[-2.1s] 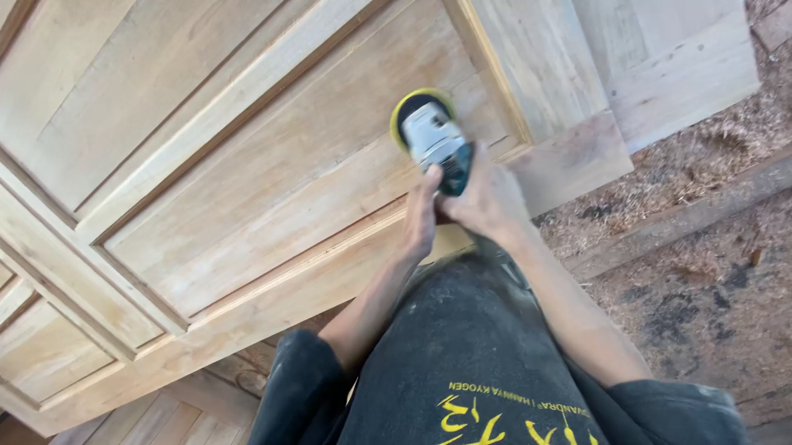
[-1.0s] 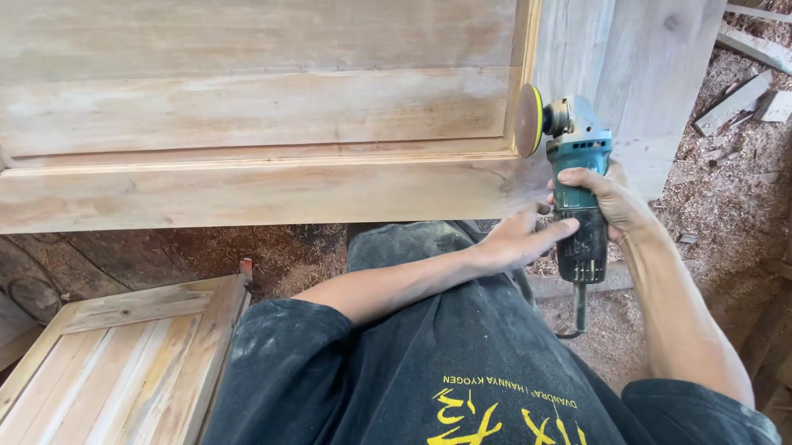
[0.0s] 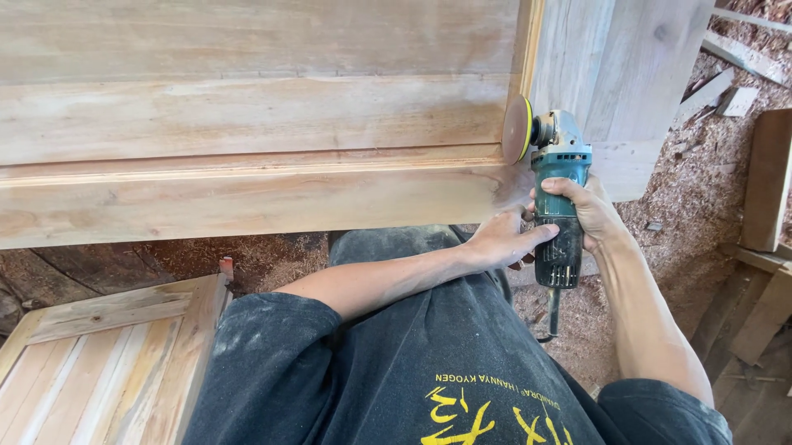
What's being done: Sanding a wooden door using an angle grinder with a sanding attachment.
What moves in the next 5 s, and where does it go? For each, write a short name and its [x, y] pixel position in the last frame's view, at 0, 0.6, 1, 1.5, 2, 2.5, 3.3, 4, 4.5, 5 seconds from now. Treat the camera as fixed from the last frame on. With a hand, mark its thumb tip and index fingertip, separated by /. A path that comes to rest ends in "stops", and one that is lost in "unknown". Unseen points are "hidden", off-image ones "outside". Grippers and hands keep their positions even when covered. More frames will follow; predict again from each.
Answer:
teal angle grinder with yellow sanding pad: [559, 180] [577, 122] [595, 48] [596, 30] outside outside outside outside outside outside
left hand: [556, 228]/[532, 225] [562, 182]/[548, 189] [585, 134]/[558, 136] [609, 138]/[566, 123] [540, 29]/[525, 39] outside outside outside outside outside
right hand: [543, 186]/[548, 179] [556, 120]/[564, 117] [575, 46]/[581, 47] [603, 16]/[568, 37] outside outside outside outside outside outside

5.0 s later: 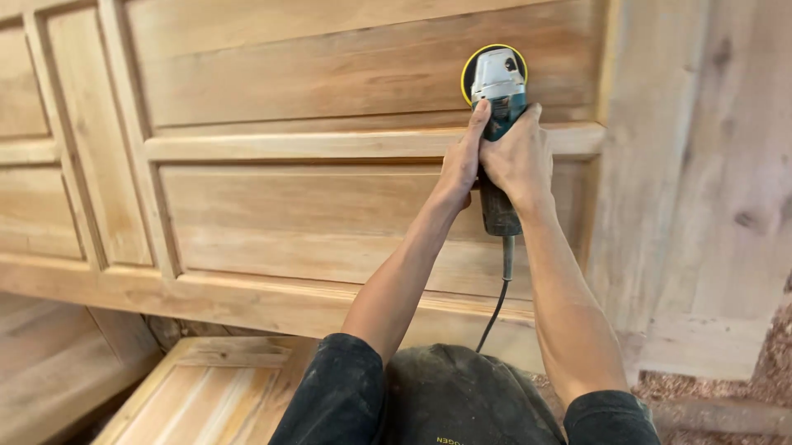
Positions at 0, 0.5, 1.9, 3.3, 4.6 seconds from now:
teal angle grinder with yellow sanding pad: [500, 127] [346, 133] [157, 117] [150, 87] [140, 114]
left hand: [487, 103]/[493, 134] [313, 111]/[361, 134] [109, 115]/[186, 123] [93, 85]/[174, 100] [94, 113]/[169, 123]
right hand: [477, 120]/[516, 123] [329, 126]/[367, 128] [141, 128]/[176, 106] [144, 95]/[172, 73] [133, 123]/[155, 105]

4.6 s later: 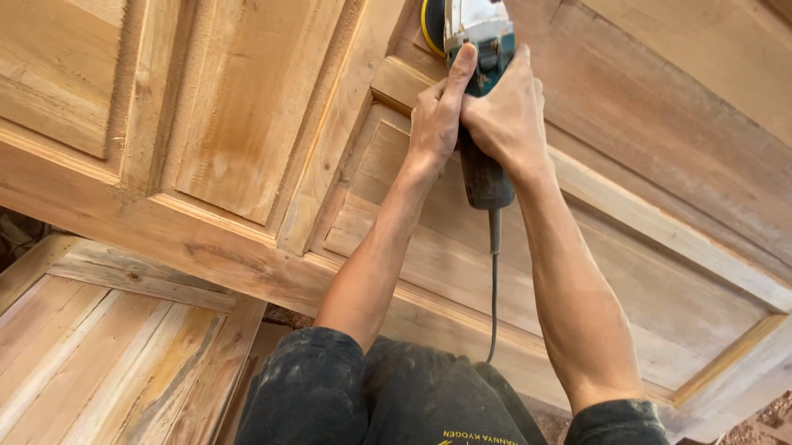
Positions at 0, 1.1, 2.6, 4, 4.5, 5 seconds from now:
teal angle grinder with yellow sanding pad: [481, 80] [551, 142] [603, 176] [655, 216] [736, 280] [740, 282]
left hand: [469, 62]/[484, 103] [563, 127]/[542, 144] [622, 171]/[589, 188] [686, 222]/[636, 222] [783, 290]/[701, 275] outside/[713, 274]
right hand: [449, 75]/[490, 68] [520, 138]/[553, 132] [582, 167]/[609, 160] [631, 203]/[652, 198] [716, 269]/[731, 262] [739, 262]/[739, 263]

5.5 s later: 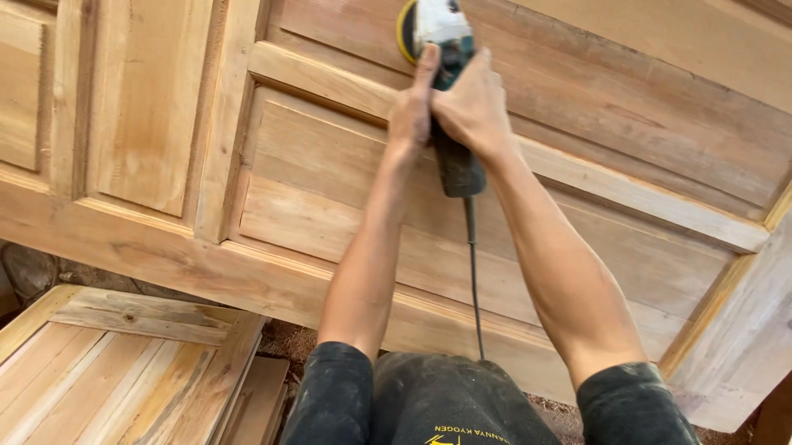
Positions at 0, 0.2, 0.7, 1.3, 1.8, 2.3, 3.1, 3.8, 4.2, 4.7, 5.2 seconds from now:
teal angle grinder with yellow sanding pad: [450, 80] [437, 78] [604, 150] [683, 200] [661, 207] [667, 212] [667, 218] [668, 220] [687, 205] [695, 182] [697, 182]
left hand: [432, 56]/[448, 84] [414, 51]/[442, 91] [619, 131]/[590, 172] [713, 190]/[651, 213] [678, 193]/[621, 203] [702, 188]/[644, 195] [691, 192]/[630, 204] [695, 196]/[635, 208] [734, 193]/[667, 187] [749, 167]/[682, 161] [748, 167]/[674, 168]
right hand: [415, 76]/[456, 72] [403, 69]/[447, 65] [575, 140]/[606, 137] [650, 192]/[678, 181] [671, 208]/[683, 202] [672, 214]/[682, 208] [682, 223]/[686, 222] [681, 220]/[681, 221] [687, 190]/[689, 204] [687, 163]/[699, 175] [698, 161]/[696, 180]

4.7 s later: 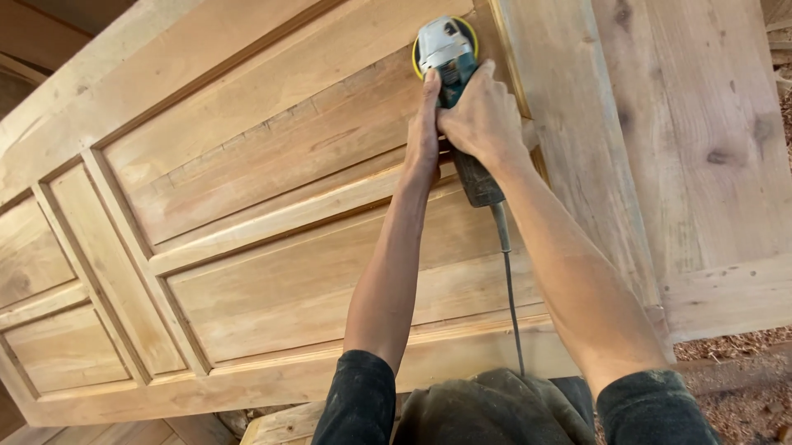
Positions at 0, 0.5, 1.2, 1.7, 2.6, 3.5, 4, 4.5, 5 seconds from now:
teal angle grinder with yellow sanding pad: [459, 99] [450, 104] [303, 178] [404, 112] [344, 80] [363, 134] [343, 149] [241, 184] [190, 205]
left hand: [433, 80]/[454, 79] [422, 88]/[447, 95] [256, 157]/[309, 161] [344, 111]/[422, 134] [275, 97]/[374, 95] [335, 132]/[392, 140] [292, 154]/[367, 159] [195, 193]/[269, 183] [141, 230]/[212, 198]
right hand: [428, 97]/[478, 78] [418, 98]/[469, 90] [290, 198]/[319, 152] [395, 104]/[417, 95] [337, 99]/[349, 63] [343, 137]/[363, 121] [332, 153]/[349, 127] [228, 200]/[253, 169] [184, 218]/[201, 188]

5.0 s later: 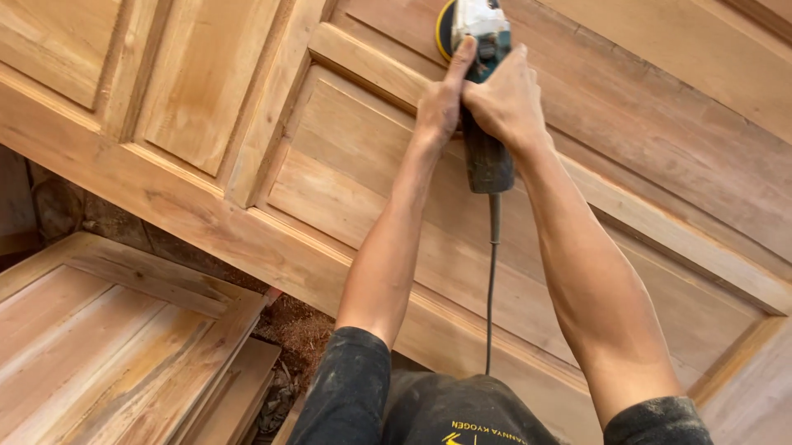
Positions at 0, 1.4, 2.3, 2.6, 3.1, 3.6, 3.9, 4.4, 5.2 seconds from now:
teal angle grinder with yellow sanding pad: [485, 74] [483, 38] [409, 32] outside outside outside outside outside outside
left hand: [470, 49]/[475, 81] outside/[479, 59] [398, 7]/[418, 59] outside/[404, 22] outside outside outside outside outside
right hand: [455, 70]/[495, 68] [453, 36]/[488, 35] [378, 23]/[418, 22] outside outside outside outside outside outside

